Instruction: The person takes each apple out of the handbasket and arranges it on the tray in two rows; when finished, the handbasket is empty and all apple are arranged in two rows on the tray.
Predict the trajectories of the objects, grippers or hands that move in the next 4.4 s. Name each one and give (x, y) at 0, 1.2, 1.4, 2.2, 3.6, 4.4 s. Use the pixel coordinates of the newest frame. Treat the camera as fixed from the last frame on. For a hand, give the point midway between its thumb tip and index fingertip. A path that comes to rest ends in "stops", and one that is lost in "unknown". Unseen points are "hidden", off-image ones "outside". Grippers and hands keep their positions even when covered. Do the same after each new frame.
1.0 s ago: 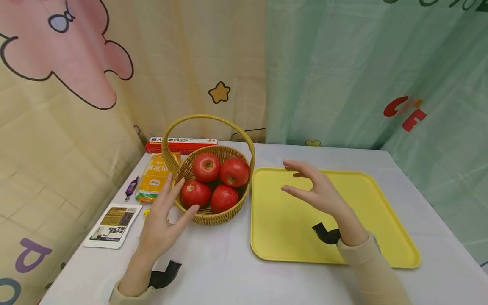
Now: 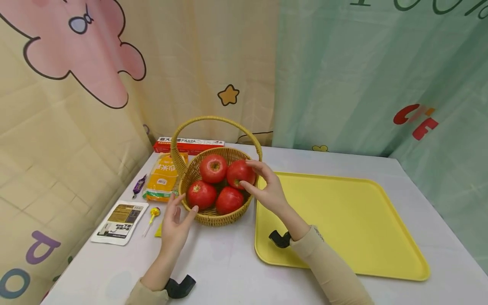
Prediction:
red apple: (240, 174) (236, 176) (236, 176) (233, 176) (293, 164) (286, 180)
right hand: (243, 174) (230, 176) (230, 176) (229, 178) (300, 156) (290, 170)

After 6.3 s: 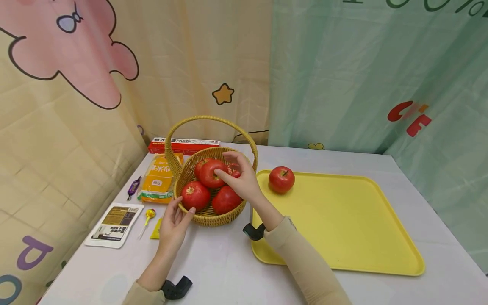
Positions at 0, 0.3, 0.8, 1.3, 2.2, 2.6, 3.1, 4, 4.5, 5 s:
red apple: (213, 174) (213, 174) (214, 174) (214, 173) (214, 174) (216, 173) (257, 166) (324, 166) (324, 178) (323, 180)
right hand: (218, 163) (213, 168) (211, 169) (209, 170) (207, 173) (211, 172) (257, 164) (325, 158) (325, 168) (324, 170)

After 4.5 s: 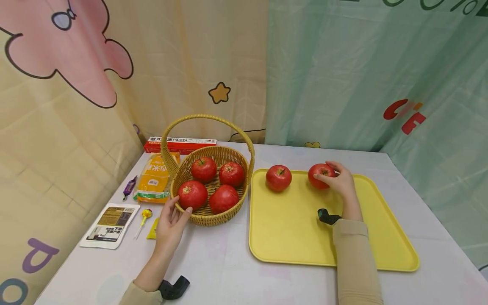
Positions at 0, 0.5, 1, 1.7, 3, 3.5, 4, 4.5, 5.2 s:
right hand: (322, 167) (321, 169) (328, 157) (289, 146) (218, 181) (212, 192) (210, 195) stops

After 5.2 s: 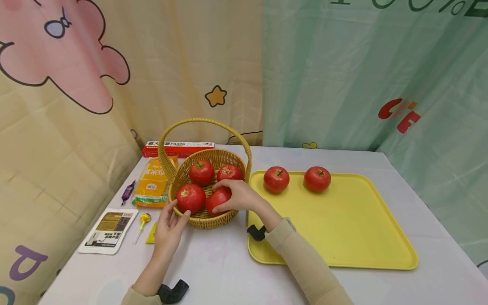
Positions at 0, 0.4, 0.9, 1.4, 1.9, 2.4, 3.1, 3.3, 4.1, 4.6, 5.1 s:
red apple: (219, 201) (224, 193) (285, 165) (340, 159) (350, 172) (354, 180) stops
right hand: (210, 200) (220, 188) (287, 163) (342, 154) (353, 166) (358, 174) (349, 146) (319, 142) (213, 171) (194, 183) (188, 188)

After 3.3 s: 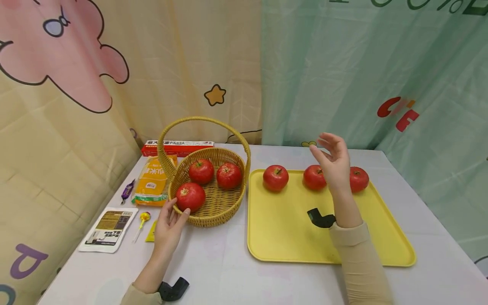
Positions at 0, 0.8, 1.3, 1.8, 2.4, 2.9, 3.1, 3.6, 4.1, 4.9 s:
red apple: (191, 197) (191, 197) (191, 197) (191, 197) (190, 197) (191, 197) (191, 197) (195, 199) (199, 199) (204, 201)
right hand: (317, 140) (212, 170) (194, 182) (187, 187) (185, 191) (186, 194) (186, 194) (188, 194) (192, 196) (199, 202)

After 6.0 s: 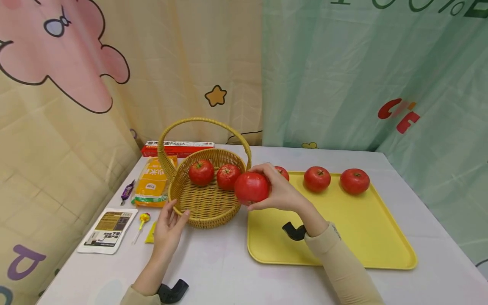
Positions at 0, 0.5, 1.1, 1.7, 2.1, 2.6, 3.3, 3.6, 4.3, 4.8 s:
red apple: (252, 188) (281, 205) (279, 212) (282, 219) (279, 227) stops
right hand: (247, 190) (273, 208) (272, 210) (277, 218) (275, 219) (244, 179) (210, 172) (208, 173) (208, 177) (210, 181)

